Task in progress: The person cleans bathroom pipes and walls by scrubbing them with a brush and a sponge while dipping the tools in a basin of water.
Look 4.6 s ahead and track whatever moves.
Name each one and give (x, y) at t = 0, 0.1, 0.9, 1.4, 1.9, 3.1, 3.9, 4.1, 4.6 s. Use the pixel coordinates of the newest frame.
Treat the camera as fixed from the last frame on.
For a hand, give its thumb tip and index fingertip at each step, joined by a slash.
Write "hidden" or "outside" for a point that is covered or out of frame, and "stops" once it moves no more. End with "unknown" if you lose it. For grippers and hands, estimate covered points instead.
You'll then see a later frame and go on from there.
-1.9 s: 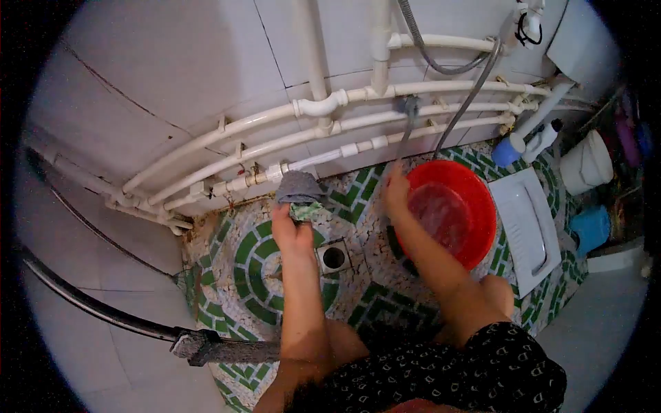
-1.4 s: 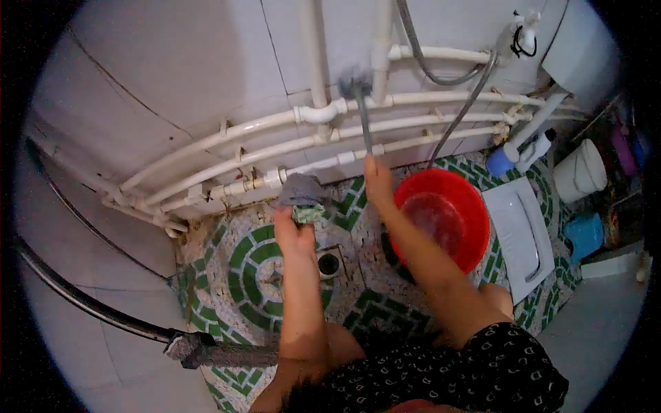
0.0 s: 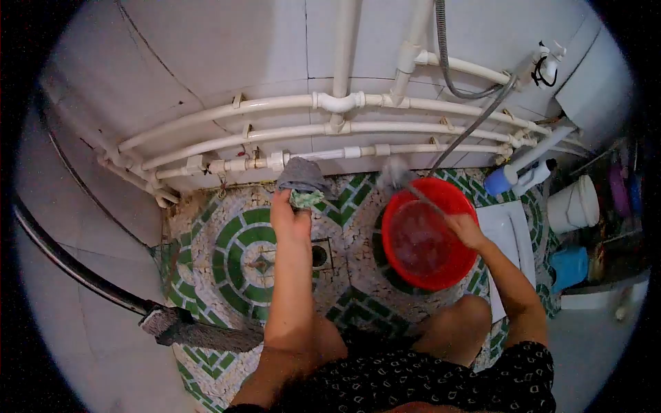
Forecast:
grey long-handled scrub brush: (421, 196) (433, 233) (453, 246) (258, 118) (213, 123) (152, 154) (211, 172) (182, 183) (177, 183)
grey cloth bunched with green sponge: (303, 182) (302, 182) (293, 182) (268, 184) (255, 177) (207, 195) (204, 203) (207, 203) (188, 213)
left hand: (287, 189)/(284, 181) (288, 189)/(285, 180) (277, 190)/(277, 181) (250, 193)/(254, 183) (245, 183)/(241, 173) (199, 208)/(199, 197) (194, 214)/(194, 204) (199, 216)/(200, 204) (182, 226)/(182, 215)
right hand: (446, 219)/(451, 229) (460, 249)/(460, 250) (477, 254)/(482, 253) (346, 146)/(297, 127) (290, 131)/(236, 125) (204, 143)/(166, 150) (270, 176)/(238, 171) (226, 179)/(196, 176) (220, 194)/(194, 185)

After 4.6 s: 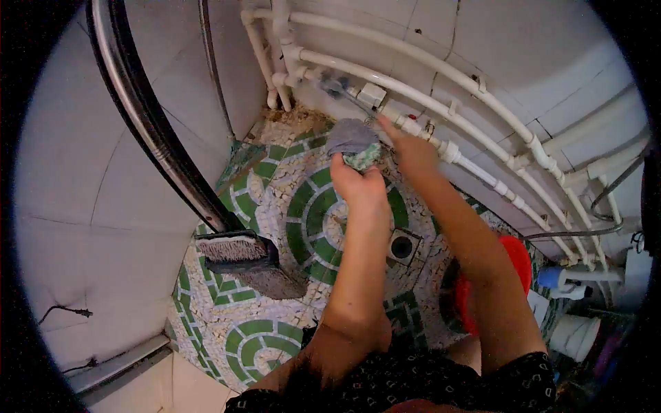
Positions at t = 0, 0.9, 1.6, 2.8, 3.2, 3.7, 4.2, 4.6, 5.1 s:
grey long-handled scrub brush: (357, 102) (361, 115) (355, 105) (353, 101) (352, 101) (350, 111) (342, 101) (344, 118) (397, 121)
grey cloth bunched with green sponge: (354, 144) (344, 142) (341, 140) (352, 135) (368, 137) (377, 138) (373, 136) (373, 139) (353, 143)
left hand: (337, 152)/(341, 140) (326, 147)/(332, 131) (323, 150)/(326, 134) (336, 143)/(340, 127) (348, 143)/(354, 128) (354, 144)/(363, 131) (349, 142)/(355, 128) (353, 145)/(360, 130) (331, 149)/(338, 132)
right hand: (401, 149)/(382, 120) (388, 159)/(382, 133) (364, 145)/(358, 132) (358, 165)/(345, 165) (367, 179)/(363, 178) (363, 177)/(367, 174) (364, 174)/(367, 171) (398, 200)/(399, 202) (412, 170)/(408, 179)

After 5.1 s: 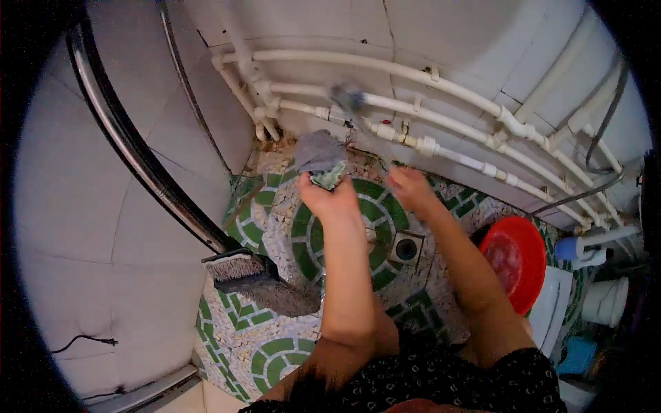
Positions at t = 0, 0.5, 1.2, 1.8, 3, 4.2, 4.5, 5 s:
grey long-handled scrub brush: (366, 129) (349, 103) (297, 86) (303, 82) (309, 84) (386, 116) (426, 126) (443, 163)
grey cloth bunched with green sponge: (322, 158) (332, 154) (330, 154) (341, 151) (345, 150) (414, 155) (399, 146) (370, 150)
left hand: (304, 167)/(308, 151) (314, 163)/(317, 149) (311, 163)/(315, 148) (324, 159)/(328, 144) (328, 158)/(330, 143) (394, 155)/(402, 139) (374, 153)/(381, 134) (350, 156)/(355, 139)
right hand: (388, 171)/(388, 181) (372, 129)/(381, 136) (323, 102)/(338, 114) (329, 102)/(343, 115) (333, 102)/(352, 105) (431, 153)/(439, 160) (456, 162)/(460, 169) (469, 194)/(470, 201)

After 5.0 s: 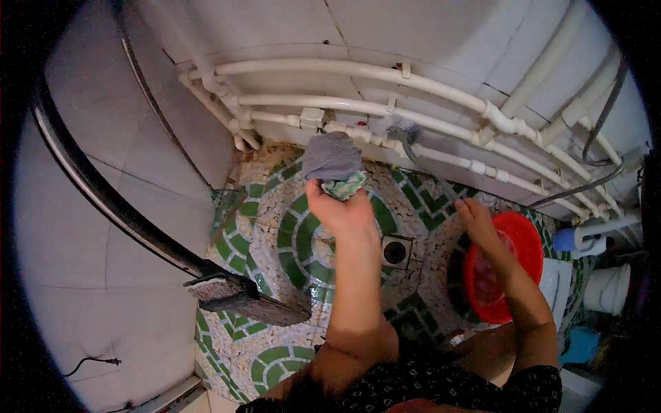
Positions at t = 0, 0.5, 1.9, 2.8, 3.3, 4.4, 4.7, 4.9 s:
grey long-handled scrub brush: (423, 166) (445, 181) (485, 289) (492, 281) (479, 222) (403, 182) (316, 149) (379, 175)
grey cloth bunched with green sponge: (335, 164) (367, 162) (351, 231) (326, 185) (312, 157) (229, 145) (223, 146) (209, 155)
left hand: (314, 173)/(318, 154) (347, 169)/(352, 152) (341, 219)/(341, 224) (234, 286)/(233, 281) (286, 153)/(285, 152) (217, 156)/(216, 142) (210, 158)/(212, 144) (195, 165)/(194, 151)
right hand: (454, 198)/(456, 205) (478, 214)/(477, 223) (496, 309)/(492, 306) (502, 306)/(502, 309) (496, 246)/(498, 246) (416, 205)/(424, 209) (337, 164)/(347, 168) (395, 193)/(399, 199)

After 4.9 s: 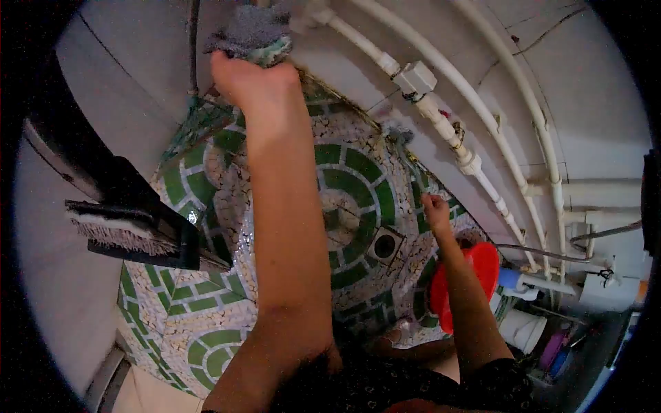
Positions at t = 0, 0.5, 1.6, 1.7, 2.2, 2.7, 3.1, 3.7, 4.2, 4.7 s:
grey long-handled scrub brush: (412, 165) (383, 129) (329, 101) (307, 78) (332, 83) (287, 41) (300, 32) (380, 125) (386, 119) (398, 91)
grey cloth bunched with green sponge: (253, 36) (239, 41) (243, 42) (239, 44) (246, 49) (295, 116) (259, 102) (291, 98) (302, 97) (348, 123)
left hand: (216, 42)/(228, 18) (204, 45)/(215, 24) (201, 41)/(215, 17) (201, 41)/(217, 17) (199, 56)/(214, 31) (269, 83)/(280, 93) (227, 91)/(244, 88) (249, 82)/(268, 81) (265, 79)/(280, 76) (355, 82)/(352, 91)
right hand: (424, 193)/(422, 199) (390, 175)/(385, 178) (338, 131)/(347, 139) (318, 103)/(322, 117) (345, 118)/(344, 133) (302, 72)/(299, 89) (313, 65)/(311, 85) (394, 163)/(391, 173) (387, 169)/(382, 184) (396, 139)/(376, 161)

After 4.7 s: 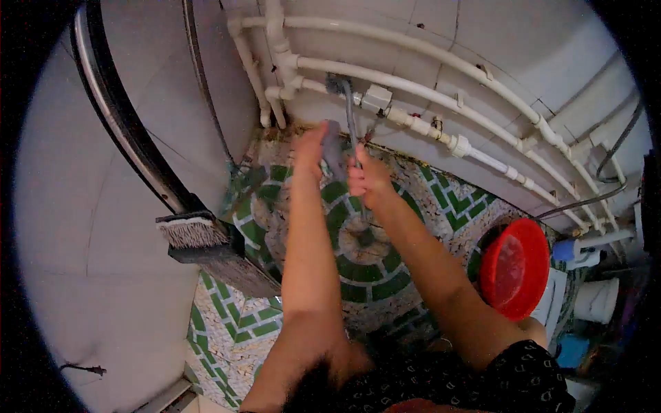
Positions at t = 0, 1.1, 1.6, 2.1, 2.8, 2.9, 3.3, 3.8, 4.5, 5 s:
grey long-handled scrub brush: (350, 116) (425, 121) (414, 93) (445, 108) (419, 90) (430, 96) (447, 128) (396, 89) (347, 99) (330, 115)
grey cloth bunched with green sponge: (333, 151) (379, 184) (331, 139) (337, 137) (331, 134) (343, 135) (332, 135) (329, 134) (303, 140) (311, 137)
left hand: (324, 121)/(329, 128) (412, 164)/(409, 169) (316, 106)/(327, 110) (312, 111)/(322, 113) (305, 110)/(315, 111) (314, 110)/(324, 112) (305, 111)/(314, 111) (295, 114)/(304, 114) (276, 124)/(283, 123) (278, 122)/(285, 119)
right hand: (363, 149)/(356, 169) (463, 158)/(472, 161) (458, 111)/(473, 115) (485, 123)/(499, 124) (459, 99)/(480, 106) (469, 107)/(489, 114) (488, 161)/(497, 170) (431, 101)/(448, 105) (390, 129)/(391, 121) (359, 131)/(370, 133)

